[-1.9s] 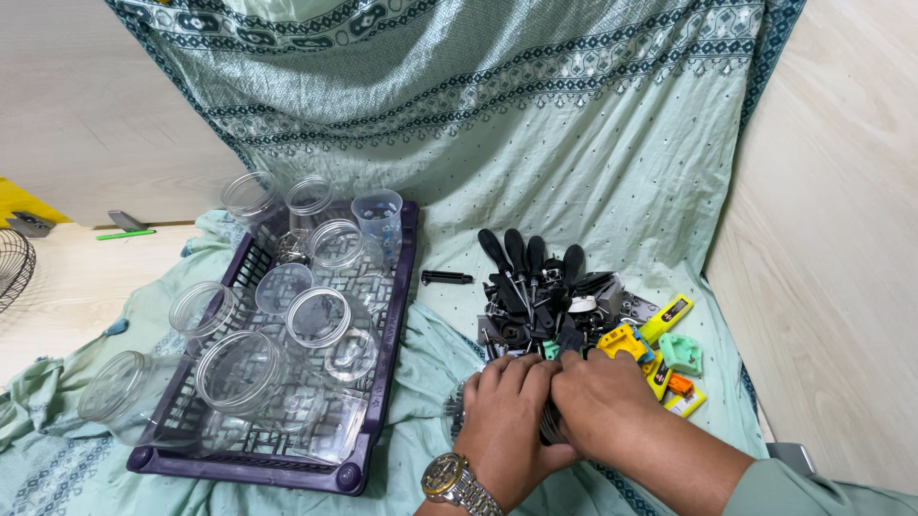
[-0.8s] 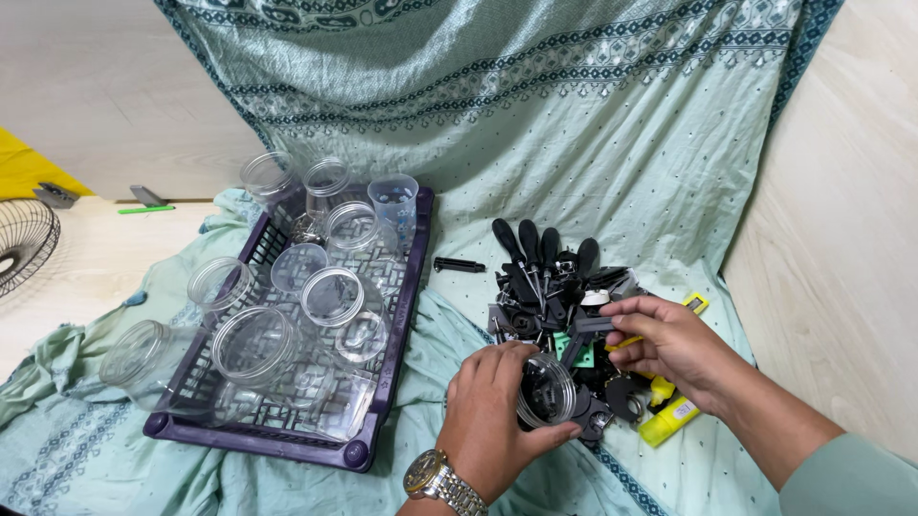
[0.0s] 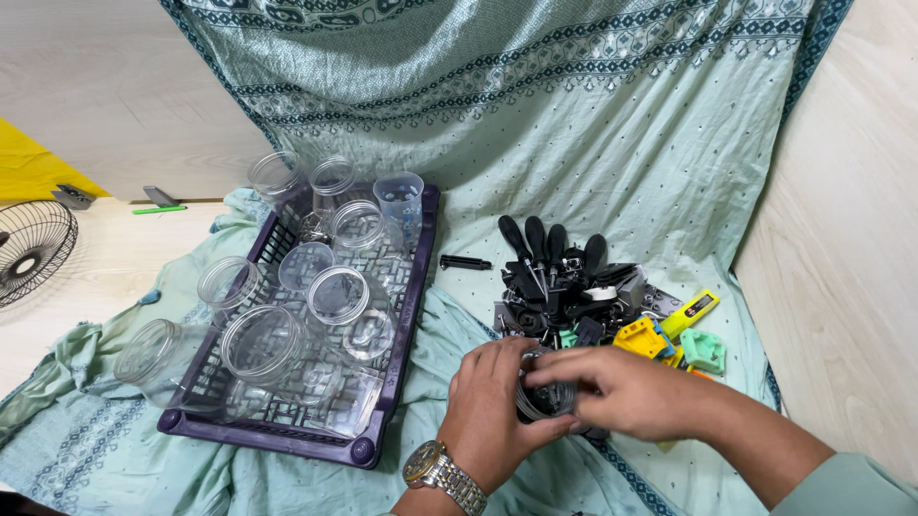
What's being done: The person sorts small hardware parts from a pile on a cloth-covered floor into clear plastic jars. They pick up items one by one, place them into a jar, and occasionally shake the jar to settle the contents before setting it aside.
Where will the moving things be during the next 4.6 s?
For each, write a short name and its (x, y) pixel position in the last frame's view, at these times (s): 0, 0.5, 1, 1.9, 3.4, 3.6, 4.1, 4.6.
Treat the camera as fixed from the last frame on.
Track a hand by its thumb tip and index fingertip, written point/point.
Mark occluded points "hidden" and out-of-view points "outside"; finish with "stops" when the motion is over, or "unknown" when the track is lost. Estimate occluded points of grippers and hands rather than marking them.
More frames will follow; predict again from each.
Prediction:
yellow plastic block: (641, 340) (641, 340) (641, 340) (641, 340) (636, 366) (641, 372) stops
left hand: (567, 425)/(531, 345) (573, 430)/(536, 343) (574, 429)/(543, 341) (583, 431)/(556, 345) (573, 433)/(541, 344) (573, 442)/(550, 349) (570, 429)/(542, 348) (581, 442)/(556, 352)
right hand: (578, 410)/(531, 385) (583, 449)/(562, 436) (584, 444)/(572, 435) (590, 449)/(579, 435) (613, 373)/(600, 337) (601, 367)/(586, 322) (593, 473)/(537, 393) (586, 466)/(575, 435)

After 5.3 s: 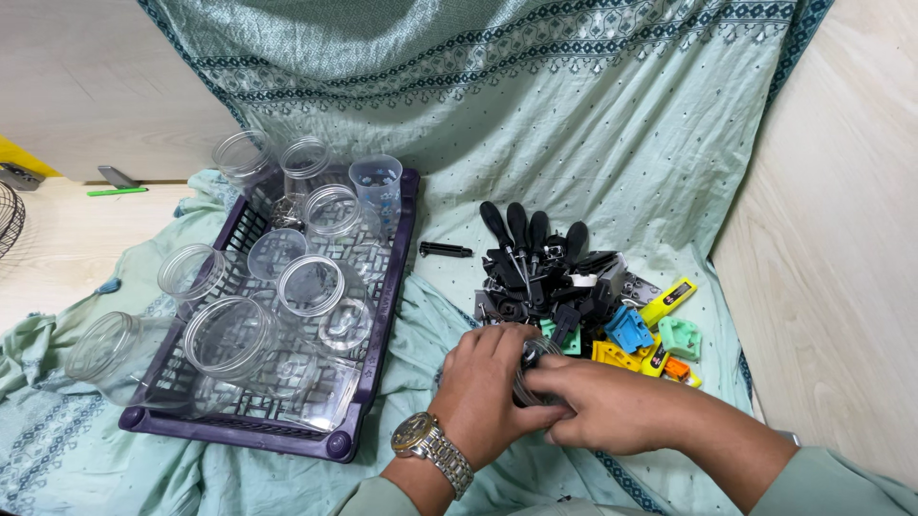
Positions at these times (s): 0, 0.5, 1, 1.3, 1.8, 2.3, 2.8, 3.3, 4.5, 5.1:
clear plastic jar of black parts: (516, 374) (522, 375) (527, 379) (530, 365) (524, 377) (516, 380) (518, 374) (524, 382) (516, 388) (495, 315)
black and gray plastic bracket: hidden hidden hidden hidden hidden hidden hidden (597, 304) (450, 235) (450, 235)
left hand: (560, 414)/(532, 331) (566, 421)/(545, 333) (576, 425)/(548, 338) (572, 406)/(535, 322) (578, 433)/(555, 338) (578, 432)/(553, 335) (568, 427)/(538, 328) (569, 434)/(542, 335) (585, 441)/(556, 331) (411, 327)/(454, 342)
right hand: (555, 441)/(549, 412) (567, 442)/(547, 394) (586, 405)/(532, 386) (583, 351)/(547, 372) (552, 387)/(550, 370) (556, 393)/(553, 376) (547, 391)/(551, 370) (606, 283)/(598, 289) (566, 406)/(550, 378) (572, 332)/(536, 284)

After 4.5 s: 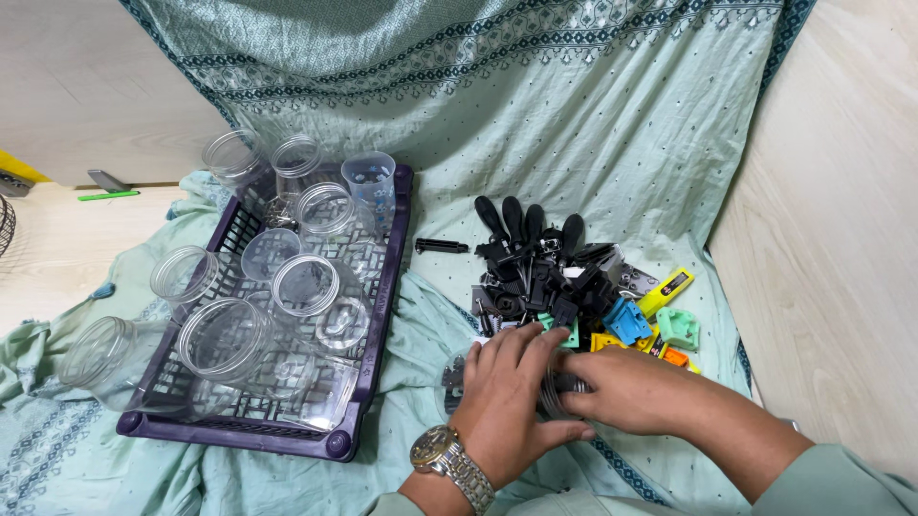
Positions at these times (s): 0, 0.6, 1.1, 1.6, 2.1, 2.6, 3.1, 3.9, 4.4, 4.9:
clear plastic jar of black parts: (519, 387) (498, 314) (491, 296) (479, 310) (446, 319) (478, 338) (492, 314) (473, 331) (471, 350) (483, 345)
black rounded plastic housing: hidden hidden hidden hidden hidden hidden hidden (565, 349) (587, 288) (546, 224)
left hand: (589, 440)/(560, 330) (414, 326)/(457, 340) (385, 281)/(482, 271) (375, 301)/(466, 288) (343, 326)/(440, 301) (378, 334)/(472, 317) (395, 307)/(488, 293) (376, 329)/(466, 316) (374, 343)/(464, 339) (384, 331)/(481, 329)
right hand: (570, 405)/(553, 377) (576, 331)/(540, 283) (536, 349)/(536, 338) (547, 351)/(550, 326) (630, 305)/(623, 305) (610, 367)/(599, 332) (565, 355)/(549, 298) (574, 358)/(572, 345) (612, 281)/(599, 288) (572, 309)/(562, 300)

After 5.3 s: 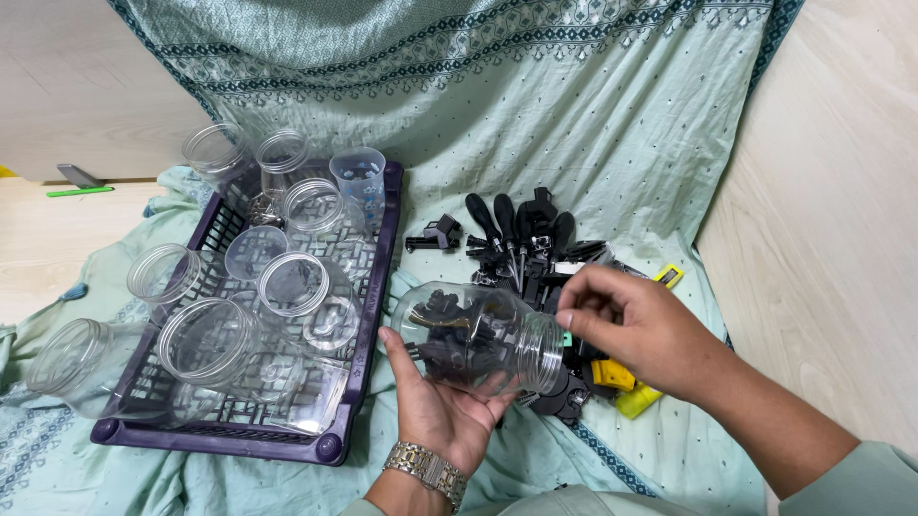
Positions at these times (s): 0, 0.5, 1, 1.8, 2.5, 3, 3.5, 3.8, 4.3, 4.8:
clear plastic jar of black parts: (476, 338) (502, 333) (500, 327) (499, 328) (473, 317) (473, 327) (476, 328) (474, 320) (478, 311) (503, 315)
flat black plastic lever: hidden hidden hidden hidden (562, 323) (640, 243) hidden hidden hidden hidden
left hand: (375, 327)/(469, 327) (406, 309)/(495, 311) (402, 311)/(499, 314) (399, 314)/(501, 313) (373, 311)/(466, 298) (373, 317)/(466, 308) (372, 315)/(473, 313) (373, 312)/(471, 307) (378, 304)/(471, 300) (407, 295)/(488, 293)
right hand: (561, 321)/(562, 318) (534, 379)/(521, 327) (537, 369)/(536, 349) (526, 361)/(522, 338) (570, 338)/(565, 315) (625, 251)/(612, 253) (553, 326)/(532, 295) (570, 299)/(558, 296) (546, 341)/(528, 310) (532, 356)/(538, 335)

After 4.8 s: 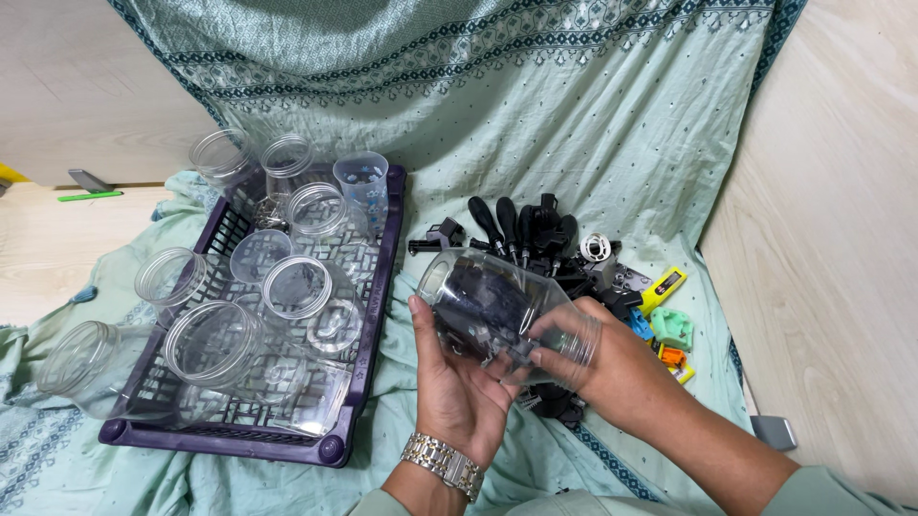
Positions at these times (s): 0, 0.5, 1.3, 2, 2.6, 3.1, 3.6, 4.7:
clear plastic jar of black parts: (505, 318) (497, 322) (492, 321) (469, 314) (470, 320) (495, 312) (511, 325) (481, 312)
long black plastic part: hidden hidden (579, 348) (606, 328) hidden hidden hidden hidden
left hand: (409, 299)/(490, 296) (401, 308)/(483, 300) (394, 310)/(482, 314) (372, 311)/(456, 305) (372, 315)/(462, 314) (398, 297)/(481, 292) (420, 305)/(495, 303) (383, 308)/(462, 293)
right hand: (534, 360)/(541, 339) (535, 373)/(537, 361) (550, 379)/(560, 364) (618, 335)/(606, 320) (580, 317)/(573, 315) (535, 359)/(516, 302) (536, 370)/(539, 348) (566, 347)/(565, 327)

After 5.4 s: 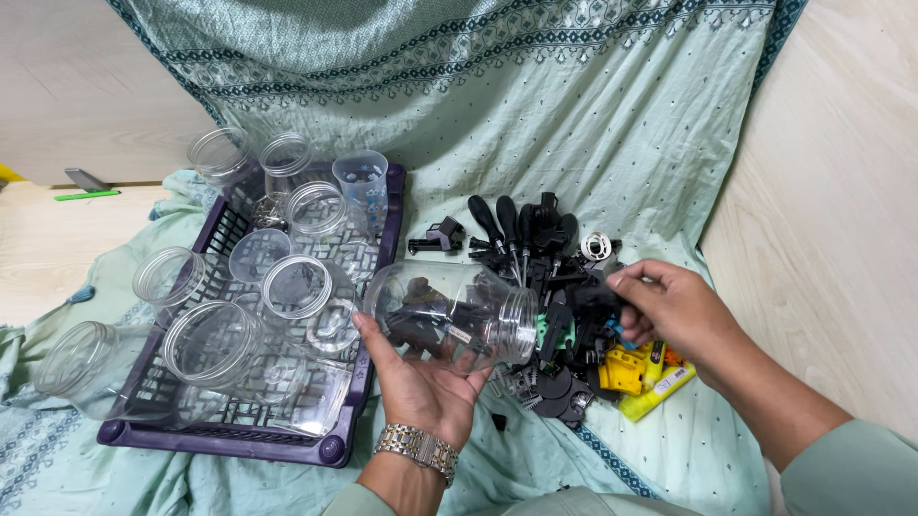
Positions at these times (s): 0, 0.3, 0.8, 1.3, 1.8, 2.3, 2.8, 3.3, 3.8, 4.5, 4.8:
clear plastic jar of black parts: (452, 314) (472, 321) (467, 318) (498, 308) (501, 318) (505, 320) (470, 312) (473, 328) (478, 326) (487, 307) (505, 319)
slim black part with metal strip: hidden hidden hidden hidden hidden hidden (566, 337) (598, 266) (573, 267) hidden hidden
left hand: (351, 318)/(432, 310) (371, 317)/(453, 310) (367, 315)/(451, 306) (402, 300)/(453, 280) (407, 300)/(485, 294) (404, 307)/(493, 298) (370, 314)/(448, 294) (369, 325)/(453, 317) (376, 323)/(460, 316) (384, 308)/(462, 289) (404, 307)/(481, 295)
right hand: (614, 279)/(608, 292) (577, 314)/(571, 296) (571, 317)/(560, 306) (535, 363)/(519, 297) (533, 360)/(516, 306) (538, 361)/(543, 335) (569, 351)/(567, 336) (638, 263)/(620, 293) (570, 312)/(556, 293) (538, 356)/(524, 305) (531, 361)/(517, 315)

